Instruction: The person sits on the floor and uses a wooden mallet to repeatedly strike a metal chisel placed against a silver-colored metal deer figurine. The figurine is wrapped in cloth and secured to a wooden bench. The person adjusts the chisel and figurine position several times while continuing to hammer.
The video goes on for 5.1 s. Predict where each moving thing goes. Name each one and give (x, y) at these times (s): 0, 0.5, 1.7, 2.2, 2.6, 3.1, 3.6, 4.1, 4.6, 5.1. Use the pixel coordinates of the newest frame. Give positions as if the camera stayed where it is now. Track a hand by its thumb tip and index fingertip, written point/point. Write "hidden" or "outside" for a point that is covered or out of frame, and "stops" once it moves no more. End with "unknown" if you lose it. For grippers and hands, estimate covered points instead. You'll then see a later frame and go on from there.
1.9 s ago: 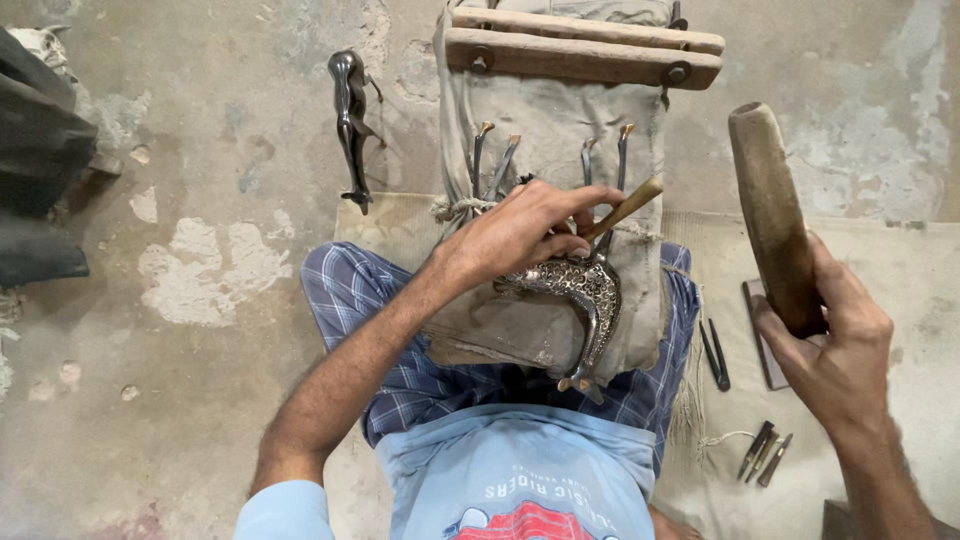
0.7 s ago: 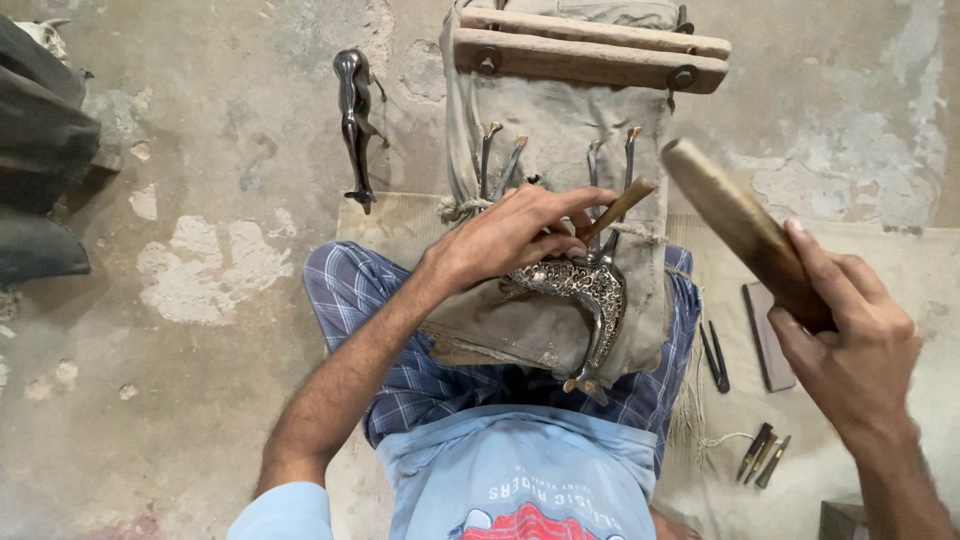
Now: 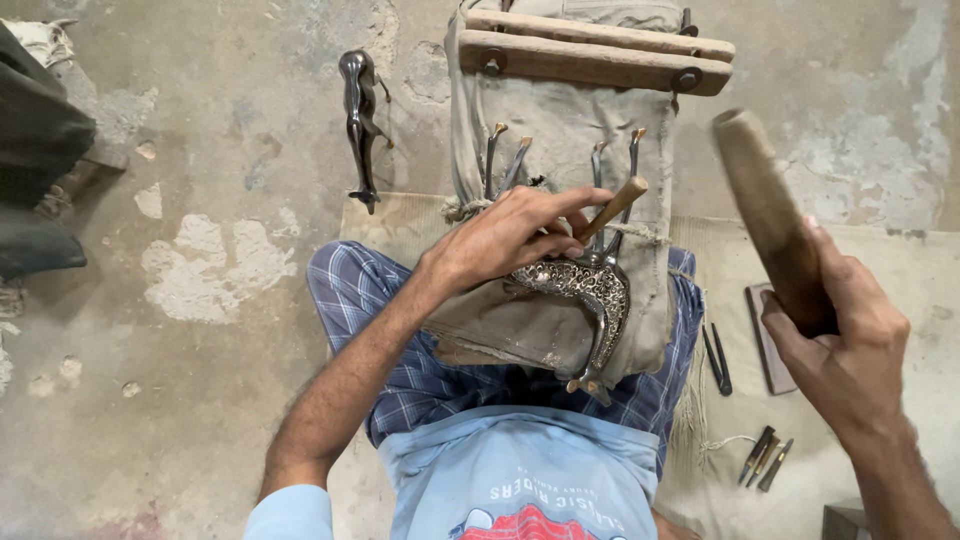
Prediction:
wooden mallet stick: (777, 231) (746, 247) (743, 248) (731, 258) (738, 255) (715, 258) (750, 234) (742, 221) (734, 207) (727, 186)
wooden-handled chisel: (605, 218) (603, 217) (600, 222) (602, 222) (603, 222) (602, 217) (593, 209) (585, 202) (579, 193) (569, 189)
left hand: (580, 249)/(616, 191) (575, 250)/(611, 196) (572, 250)/(608, 200) (572, 250)/(611, 206) (563, 232)/(607, 197) (565, 239)/(608, 196) (565, 243)/(602, 190) (564, 236)/(595, 175) (564, 230)/(582, 164) (556, 227)/(572, 164)
right hand: (773, 309)/(799, 231) (773, 301)/(797, 225) (751, 313)/(773, 240) (737, 319)/(771, 247) (726, 318)/(762, 246) (729, 315)/(757, 244) (751, 295)/(781, 221) (763, 284)/(775, 202) (784, 261)/(775, 171) (789, 244)/(759, 152)

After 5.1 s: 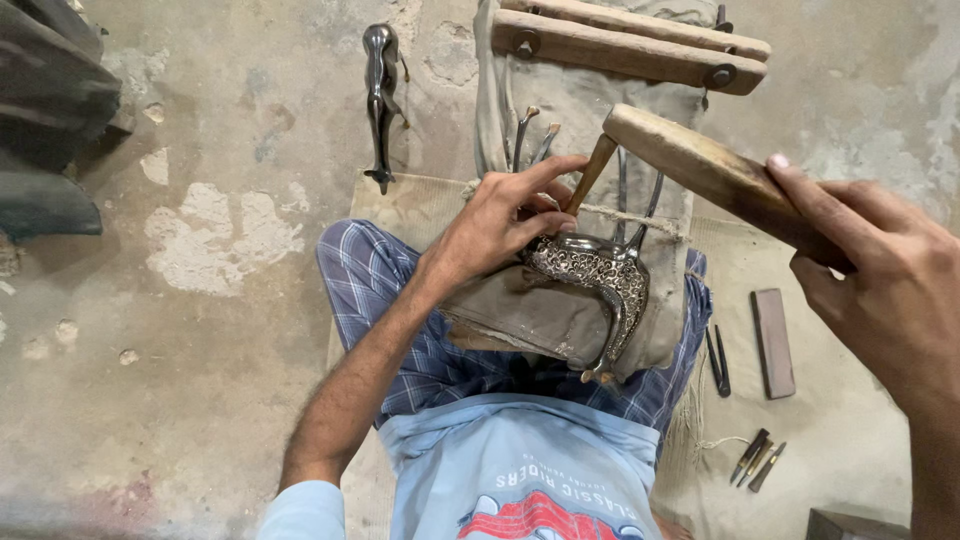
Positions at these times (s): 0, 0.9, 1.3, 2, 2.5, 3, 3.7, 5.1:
wooden mallet stick: (747, 195) (738, 174) (736, 172) (726, 160) (722, 130) (715, 130) (708, 153) (699, 137)
wooden-handled chisel: (585, 185) (570, 183) (567, 183) (560, 183) (556, 180) (551, 175) (548, 177) (535, 171)
left hand: (567, 222)/(590, 159) (560, 222)/(569, 156) (557, 218)/(567, 155) (555, 215)/(561, 150) (554, 212)/(555, 152) (552, 211)/(548, 149) (547, 208)/(540, 146) (539, 201)/(525, 147)
right hand: (802, 258)/(784, 163) (798, 236)/(771, 141) (800, 221)/(772, 123) (792, 214)/(752, 114) (794, 202)/(756, 104) (780, 193)/(746, 93) (778, 195)/(741, 98) (768, 176)/(706, 98)

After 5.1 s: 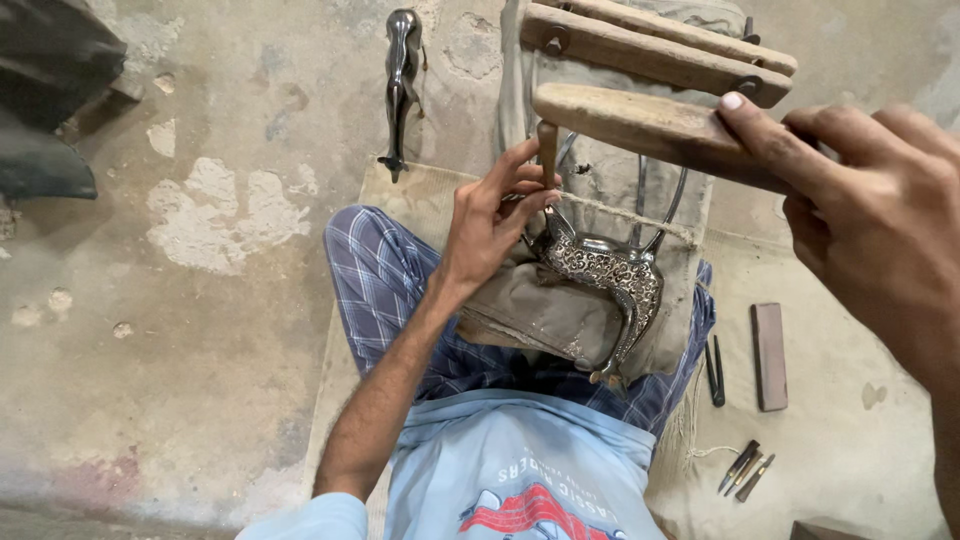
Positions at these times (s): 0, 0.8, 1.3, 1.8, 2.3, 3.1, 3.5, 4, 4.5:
wooden mallet stick: (720, 147) (667, 94) (668, 63) (691, 68) (684, 66) (668, 55) (667, 48) (657, 58) (678, 79)
wooden-handled chisel: (547, 170) (514, 179) stops
left hand: (549, 199)/(540, 144) (540, 204)/(503, 162) (540, 203)/(503, 165) (540, 206)/(506, 167) stops
right hand: (782, 191)/(731, 109) (711, 109)/(630, 40) (662, 61)/(585, 36) (685, 64)/(608, 26) (666, 74)/(607, 50) (673, 63)/(602, 32) (675, 65)/(595, 21) (663, 53)/(600, 23) (678, 72)/(618, 33)

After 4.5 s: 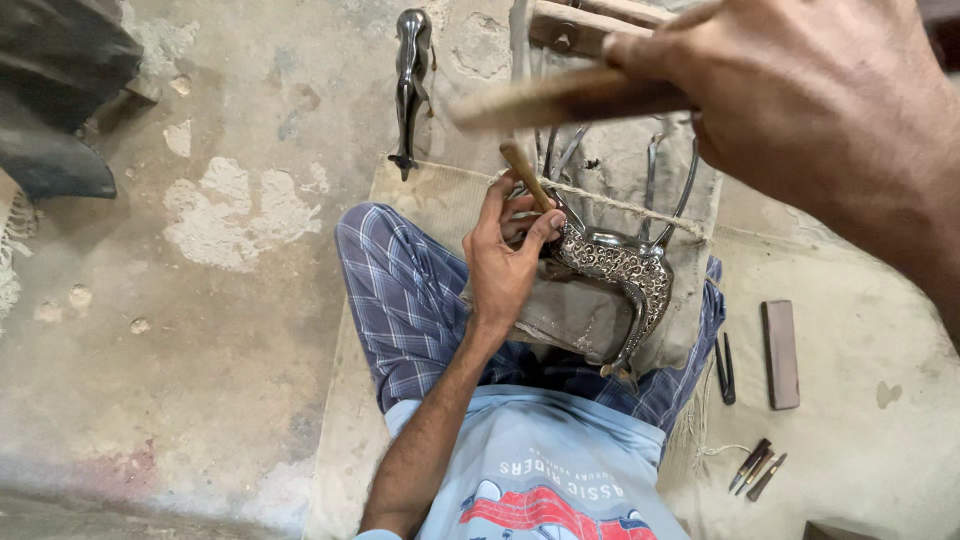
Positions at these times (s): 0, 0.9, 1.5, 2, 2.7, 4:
wooden mallet stick: (698, 81) (707, 88) (684, 81) (707, 115) (696, 150) (755, 275)
wooden-handled chisel: (531, 181) (533, 183) (532, 190) (536, 195) (540, 212) (478, 209)
left hand: (555, 215)/(524, 172) (555, 217)/(521, 167) (555, 220)/(527, 176) (555, 224)/(529, 180) (557, 232)/(534, 194) (510, 209)/(497, 209)
right hand: (698, 74)/(637, 36) (709, 73)/(649, 48) (702, 105)/(635, 26) (703, 110)/(644, 73) (710, 142)/(635, 90) (724, 294)/(737, 274)

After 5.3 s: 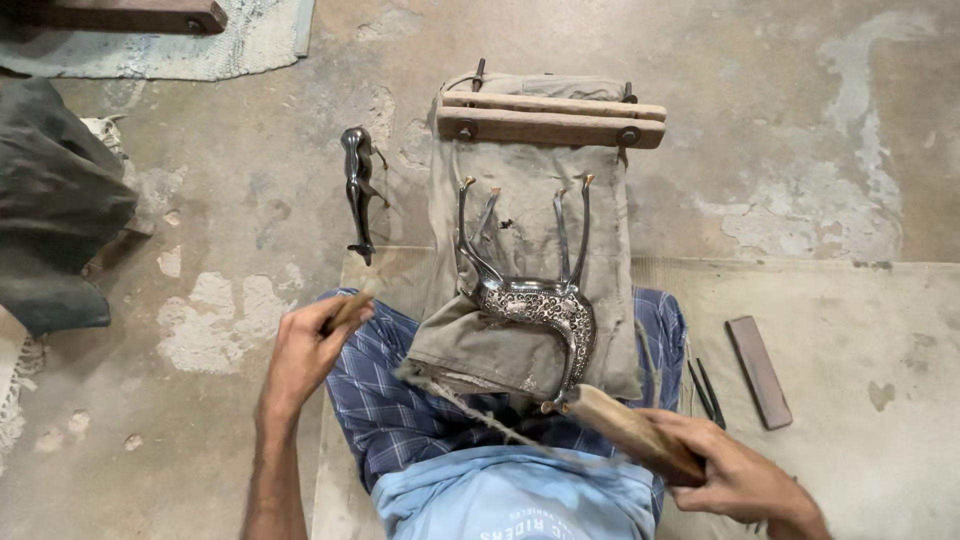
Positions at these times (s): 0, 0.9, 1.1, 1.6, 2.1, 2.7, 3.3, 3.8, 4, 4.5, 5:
wooden mallet stick: (645, 441) (741, 308) (731, 217) (680, 183) (712, 288) (541, 444) (609, 470) (713, 352) (751, 327) (712, 267) (704, 371)
wooden-handled chisel: (345, 314) (513, 229) (468, 248) (501, 380) (455, 255) (473, 410) (456, 421) (443, 310) (444, 326) (444, 316) (445, 316)
engraved silver deer figurine: (537, 307) (571, 284) (557, 241) (544, 244) stops
twine rope loop: (498, 428) (552, 423) (552, 423) (552, 423) (552, 423) (523, 413) (518, 439) (565, 344) (580, 335) (576, 307) (557, 299)
left hand: (366, 315)/(362, 298) (492, 219)/(493, 205) (467, 234)/(469, 220) (504, 367)/(514, 333) (471, 273)/(473, 256) (461, 426)/(484, 397) (479, 454)/(478, 422) (463, 321)/(446, 316) (471, 328)/(455, 322) (468, 323)/(463, 310) (466, 325)/(464, 307)
right hand: (677, 498)/(639, 440) (706, 326)/(704, 310) (698, 228)/(697, 225) (649, 213)/(646, 185) (644, 336)/(656, 316) (589, 479)/(545, 438) (626, 518)/(570, 488) (707, 387)/(692, 360) (735, 353)/(717, 321) (678, 270)/(685, 266) (675, 310)/(670, 302)

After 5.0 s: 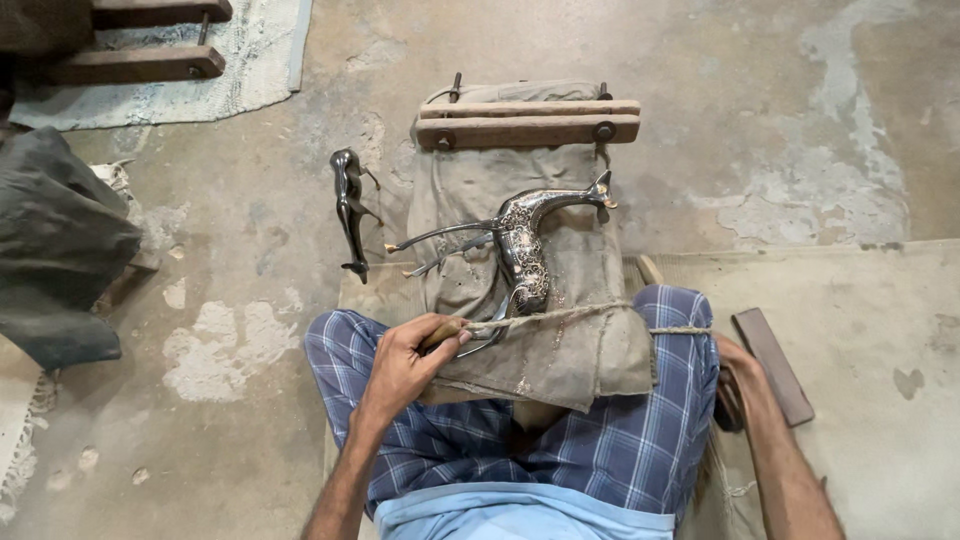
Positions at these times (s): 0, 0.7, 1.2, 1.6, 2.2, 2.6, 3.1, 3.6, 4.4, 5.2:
wooden mallet stick: (726, 382) (779, 341) (695, 328) (699, 324) (693, 318) (712, 302) (683, 307) (700, 301) (707, 299) (715, 293)
wooden-handled chisel: (442, 333) (470, 256) (577, 249) (603, 262) (595, 265) (598, 265) (595, 259) stops
engraved silver deer figurine: (521, 249) (521, 249) (523, 221) (522, 230) stops
twine rope loop: (558, 314) (586, 304) stops
left hand: (463, 341)/(461, 324) (476, 267)/(481, 253) (580, 280)/(575, 222) (582, 283)/(608, 244) (571, 284)/(600, 247) (562, 276)/(601, 244) (562, 282)/(594, 244) (560, 277)/(599, 241) (571, 288)/(595, 243) (569, 288)/(594, 244)
right hand: (688, 321)/(683, 314) (699, 354)/(721, 345) (673, 373)/(685, 357) (674, 368)/(691, 348) (671, 354)/(693, 308) (691, 347)/(719, 293) (692, 356)/(711, 290) (708, 345)/(729, 287) (724, 342)/(734, 283) (732, 321)/(751, 270)

